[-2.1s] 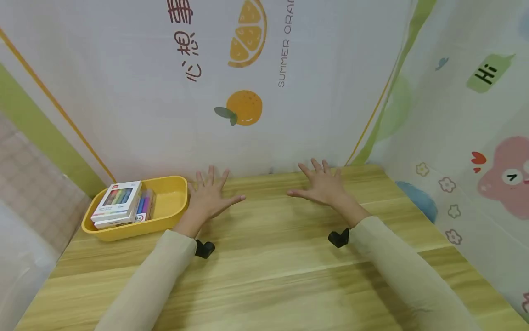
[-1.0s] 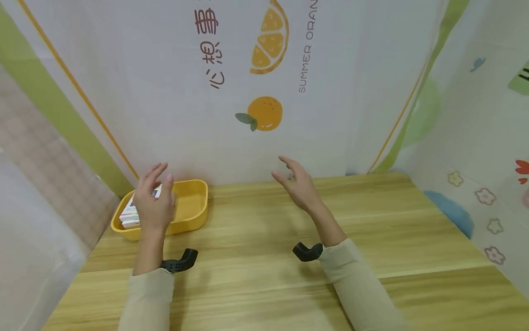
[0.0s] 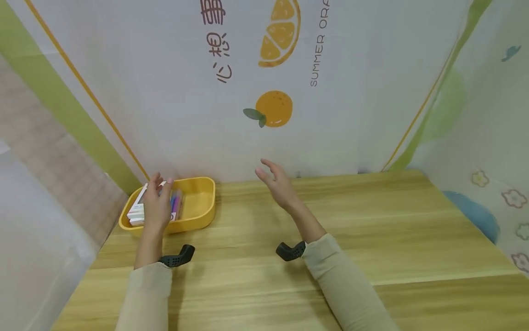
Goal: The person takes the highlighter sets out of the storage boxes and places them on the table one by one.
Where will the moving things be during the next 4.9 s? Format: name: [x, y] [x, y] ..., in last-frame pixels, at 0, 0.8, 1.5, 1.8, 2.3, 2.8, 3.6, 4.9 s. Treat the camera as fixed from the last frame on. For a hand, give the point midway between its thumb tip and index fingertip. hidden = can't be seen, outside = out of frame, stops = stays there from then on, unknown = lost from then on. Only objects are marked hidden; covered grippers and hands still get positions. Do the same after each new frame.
yellow plastic storage box: [169, 207] [169, 207] [169, 207] [169, 207] [171, 207] [170, 207] [173, 206] [204, 201]
left hand: [158, 176] [146, 181] [128, 191] [117, 196] [114, 203] [116, 209] [120, 209] [152, 203]
right hand: [255, 165] [239, 183] [226, 191] [218, 194] [208, 192] [206, 194] [210, 193] [240, 189]

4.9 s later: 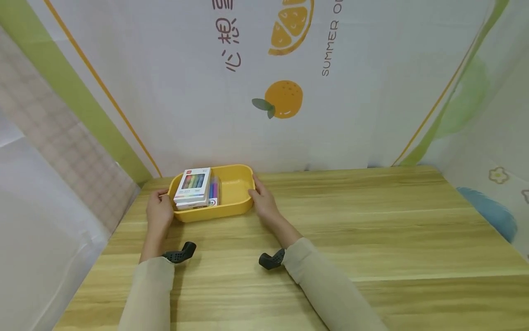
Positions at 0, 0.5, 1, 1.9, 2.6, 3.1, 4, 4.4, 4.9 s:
yellow plastic storage box: [212, 193] [221, 192] [226, 192] [243, 192] [261, 193] [271, 193] [287, 193] [288, 193] [290, 197]
left hand: [160, 194] [172, 187] [177, 188] [195, 188] [214, 189] [224, 189] [239, 187] stops
right hand: [247, 181] [256, 180] [262, 180] [280, 182] [299, 181] [309, 183] [325, 184] [326, 185] [330, 188]

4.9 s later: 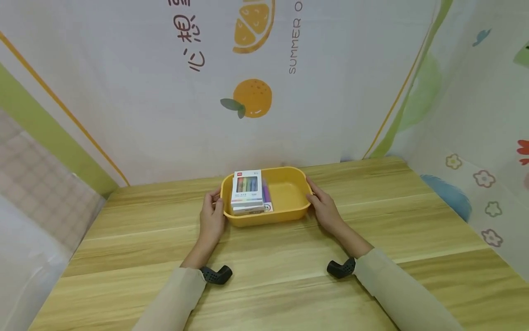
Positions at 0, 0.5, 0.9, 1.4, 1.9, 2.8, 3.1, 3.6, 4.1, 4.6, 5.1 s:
yellow plastic storage box: [265, 197] [268, 200] [269, 205] [271, 209] [272, 214] [273, 223] stops
left hand: [216, 194] [218, 197] [218, 201] [218, 206] [218, 211] [217, 221] [217, 220] [218, 220] [215, 212] [220, 210] [220, 211]
right hand: [304, 185] [307, 189] [309, 193] [310, 197] [312, 201] [315, 210] [316, 211] [315, 212] [312, 209] [304, 195] [280, 191]

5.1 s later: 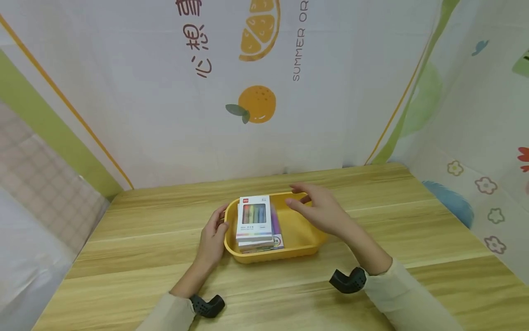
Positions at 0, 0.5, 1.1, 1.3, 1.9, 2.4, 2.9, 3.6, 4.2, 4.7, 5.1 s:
white highlighter box with rainbow pens: [254, 217] [254, 217] [254, 217] [254, 217] [254, 217] [254, 217] [258, 213] [260, 213] [262, 212] [265, 210] [268, 208]
right hand: [283, 194] [265, 193] [257, 202] [256, 203] [253, 207] [248, 208] [246, 210] [248, 209] [252, 205] [255, 202] [258, 200]

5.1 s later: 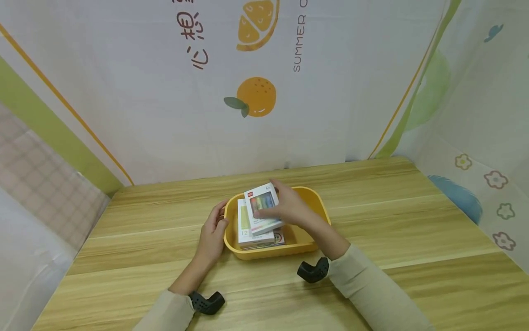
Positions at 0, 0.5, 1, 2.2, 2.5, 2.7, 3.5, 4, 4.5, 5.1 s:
white highlighter box with rainbow pens: [264, 208] [265, 207] [273, 200] [284, 182] [288, 178] [292, 173] [310, 154] [314, 159] [312, 163] [311, 166]
right hand: [258, 196] [259, 195] [268, 187] [284, 168] [290, 163] [293, 158] [313, 139] [317, 145] [316, 151] [319, 154]

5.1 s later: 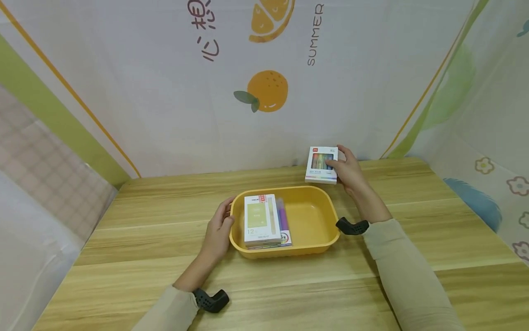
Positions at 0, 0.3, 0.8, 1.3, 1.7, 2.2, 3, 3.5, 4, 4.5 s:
white highlighter box with rainbow pens: [322, 165] [321, 165] [321, 169] [323, 171] [319, 173] [314, 178] [312, 180] stops
right hand: [330, 152] [330, 153] [327, 157] [327, 160] [324, 161] [319, 166] [315, 171] stops

